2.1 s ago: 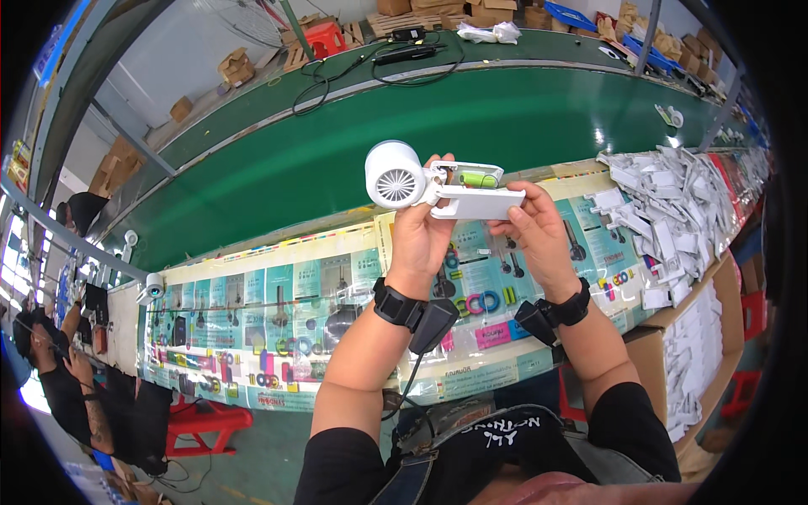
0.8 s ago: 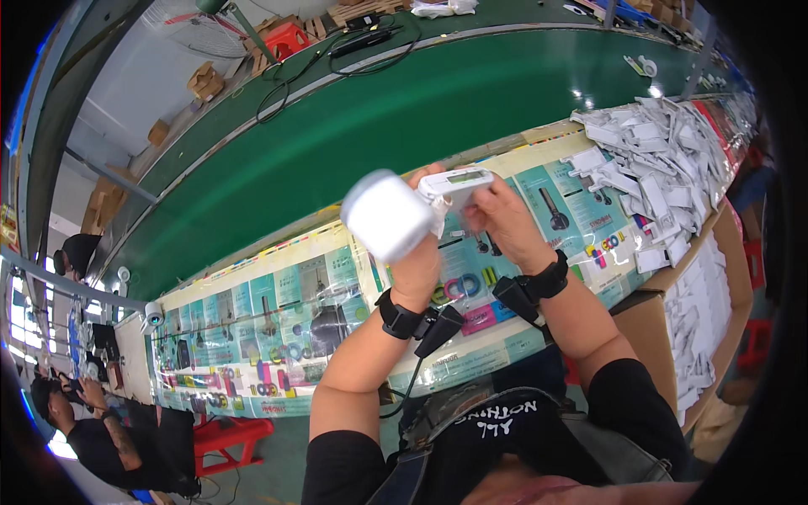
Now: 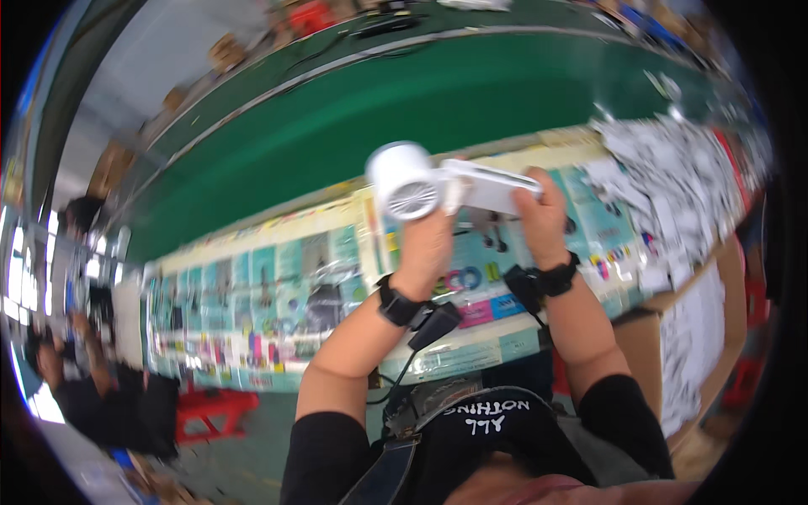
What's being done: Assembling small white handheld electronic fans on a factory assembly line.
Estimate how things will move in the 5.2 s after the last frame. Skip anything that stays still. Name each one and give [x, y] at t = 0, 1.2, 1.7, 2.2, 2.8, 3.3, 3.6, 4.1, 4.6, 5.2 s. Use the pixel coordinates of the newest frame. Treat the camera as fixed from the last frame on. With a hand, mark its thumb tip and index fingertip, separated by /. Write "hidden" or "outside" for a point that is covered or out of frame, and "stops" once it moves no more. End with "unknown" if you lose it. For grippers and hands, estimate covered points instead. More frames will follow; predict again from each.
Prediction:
white handheld fan: [448, 187] [299, 128] [251, 160] [228, 179] stops
white handheld fan: [151, 275] [151, 275] [151, 275] [151, 275] [146, 286] [153, 278] [182, 245] [346, 178] [424, 148] [425, 163]
white plastic handle cover: hidden hidden hidden hidden hidden hidden hidden [390, 211] [456, 184] [458, 176]
left hand: [466, 184]/[459, 164] [348, 121]/[339, 117] [285, 142]/[278, 144] [160, 257]/[151, 241] [157, 272]/[153, 266] [161, 276]/[153, 268] [188, 254]/[176, 241] [336, 170]/[352, 152] [402, 168]/[422, 155] [389, 170]/[450, 164]
right hand: [516, 187]/[523, 197] [516, 180]/[501, 186] [514, 200]/[510, 209] [531, 188]/[529, 199] [522, 193]/[524, 201] [518, 192]/[517, 202] [506, 194]/[505, 203] [462, 173]/[428, 183] [461, 183]/[447, 176] [456, 197]/[465, 157]

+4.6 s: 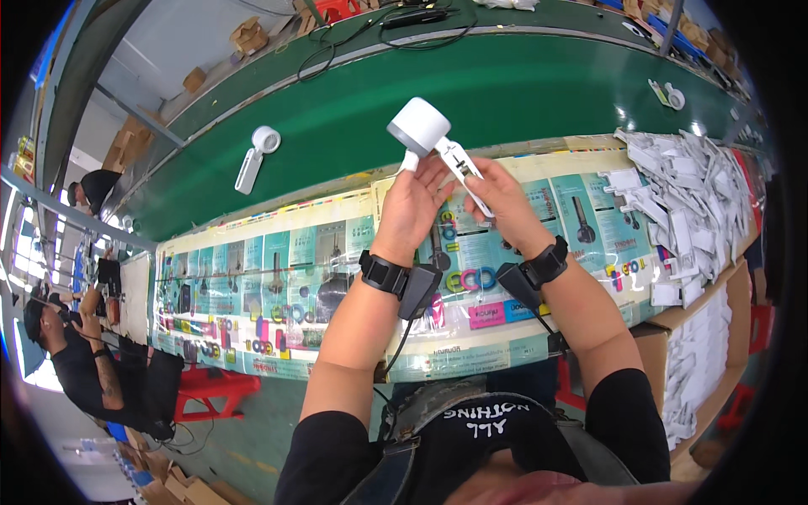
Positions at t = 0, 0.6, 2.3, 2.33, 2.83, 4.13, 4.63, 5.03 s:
white handheld fan: [436, 141] [434, 156] [409, 165] [409, 165] [415, 166] [507, 250] [543, 247] [543, 250]
white plastic handle cover: [467, 179] [467, 171] [517, 184] [520, 178] [492, 192] hidden [508, 216] [508, 216]
white plastic handle shell: hidden hidden [467, 173] [468, 172] [445, 208] [438, 255] hidden hidden
left hand: [413, 161]/[434, 149] [400, 162]/[462, 159] [415, 164]/[435, 152] [413, 162]/[434, 150] [418, 168]/[439, 158] [444, 187]/[463, 219] [411, 179]/[425, 157] [445, 217]/[448, 170]
right hand: [472, 178]/[458, 171] [467, 192]/[478, 152] [486, 189]/[497, 146] [494, 183]/[506, 140] [486, 210]/[489, 179] [459, 229]/[472, 223] [465, 190]/[460, 191] [432, 235]/[432, 219]

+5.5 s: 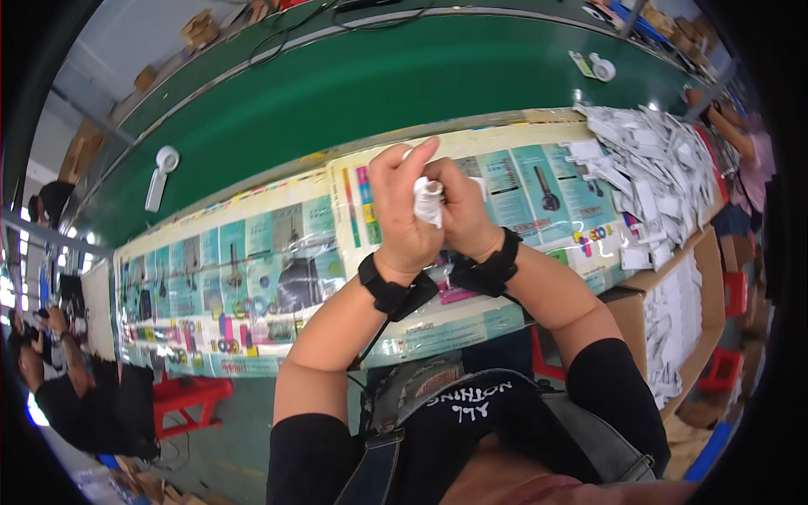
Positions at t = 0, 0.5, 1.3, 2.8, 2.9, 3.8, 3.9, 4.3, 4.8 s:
white handheld fan: [434, 209] [446, 212] [718, 244] [725, 219] [725, 224] [725, 233] [721, 249] [729, 202] hidden
white plastic handle shell: hidden [415, 213] [403, 198] stops
left hand: [428, 186]/[426, 144] [429, 224]/[406, 157] [502, 294]/[531, 273] [520, 267]/[551, 260] [520, 267]/[551, 260] [521, 267]/[548, 260] [521, 266]/[548, 261] [520, 273]/[543, 263] [526, 272]/[549, 263]
right hand: [415, 194]/[418, 180] [450, 140]/[440, 141] [738, 217]/[735, 212] unknown

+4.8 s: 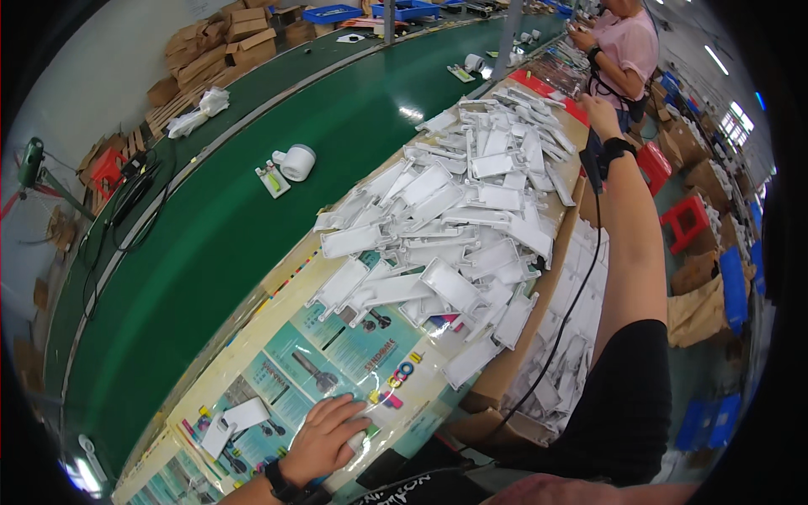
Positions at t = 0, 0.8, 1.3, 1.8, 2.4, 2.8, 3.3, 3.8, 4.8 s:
white plastic handle cover: [246, 414] [246, 414] [231, 392] [200, 426] outside outside outside [291, 491] hidden
white plastic handle shell: [217, 436] [217, 436] [199, 407] [196, 434] hidden outside outside [289, 493] hidden
left hand: [350, 440]/[368, 422] [350, 468]/[359, 451] [215, 421]/[211, 403] [202, 435]/[205, 416] outside outside outside [279, 491]/[283, 485] outside
right hand: [586, 96]/[584, 105] [380, 376]/[348, 348] [247, 407]/[243, 388] [226, 445]/[206, 421] [238, 387]/[235, 379] [242, 370]/[238, 360] [246, 367]/[242, 357] [244, 378]/[240, 369] unknown

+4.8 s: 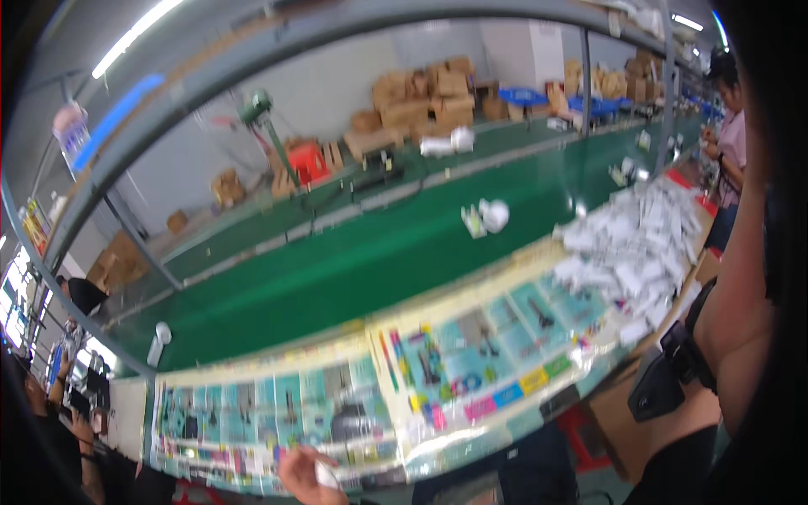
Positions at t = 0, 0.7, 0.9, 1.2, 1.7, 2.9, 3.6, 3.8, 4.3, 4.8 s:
white handheld fan: [486, 217] [486, 217] [486, 217] [486, 217] [470, 221] [468, 367] [472, 381] [473, 387] [480, 395] [437, 377]
left hand: [317, 468]/[296, 454] [388, 433]/[376, 415] [392, 433]/[382, 409] [410, 350]/[411, 339] [393, 335]/[400, 329] [452, 376]/[464, 369] [467, 396]/[462, 385] [470, 411]/[461, 396] [475, 418]/[463, 405] [442, 387]/[449, 381]
right hand: [754, 205]/[696, 43] [648, 358]/[659, 80] [551, 318]/[527, 114] [510, 214]/[509, 187] [490, 220]/[487, 189] [506, 333]/[493, 337] [509, 368]/[480, 358] [497, 394]/[465, 366] [499, 400]/[472, 370] [533, 287]/[525, 271]

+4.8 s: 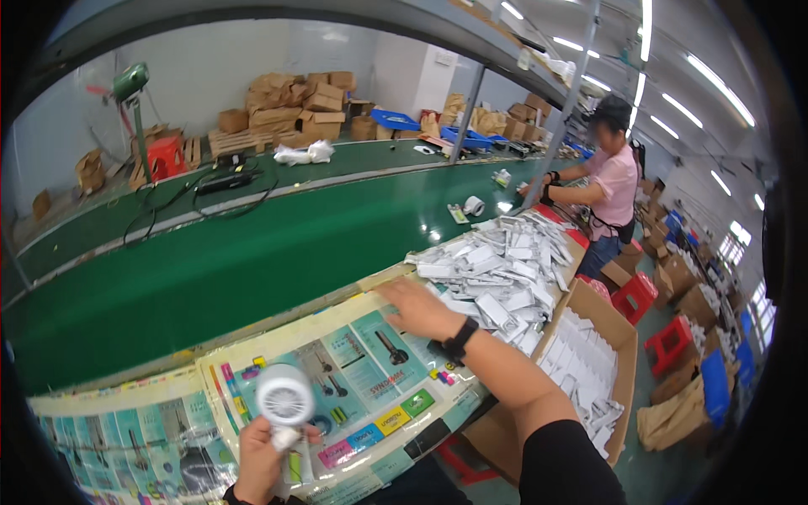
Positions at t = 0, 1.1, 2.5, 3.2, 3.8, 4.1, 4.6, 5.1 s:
white handheld fan: [287, 419] [202, 403] [177, 406] [186, 428] [183, 407] [157, 316] [147, 301] [151, 288]
white handheld fan: [467, 208] [467, 208] [467, 208] [467, 208] [467, 208] [467, 208] [467, 208] [427, 208]
white plastic handle cover: hidden [223, 411] [216, 404] [226, 416] [226, 405] [168, 349] [156, 326] [145, 305]
left hand: [295, 430]/[301, 422] [234, 399]/[228, 378] [193, 403]/[180, 382] [199, 419]/[191, 385] [190, 395]/[188, 371] [162, 324]/[157, 318] [144, 320]/[137, 310] [145, 323]/[134, 295]
right hand: [387, 315]/[378, 297] [261, 417]/[234, 372] [247, 399]/[251, 394] [249, 405]/[246, 401] [245, 409]/[257, 404] [282, 407]/[280, 392] [412, 237]/[417, 237] [429, 234]/[437, 233]

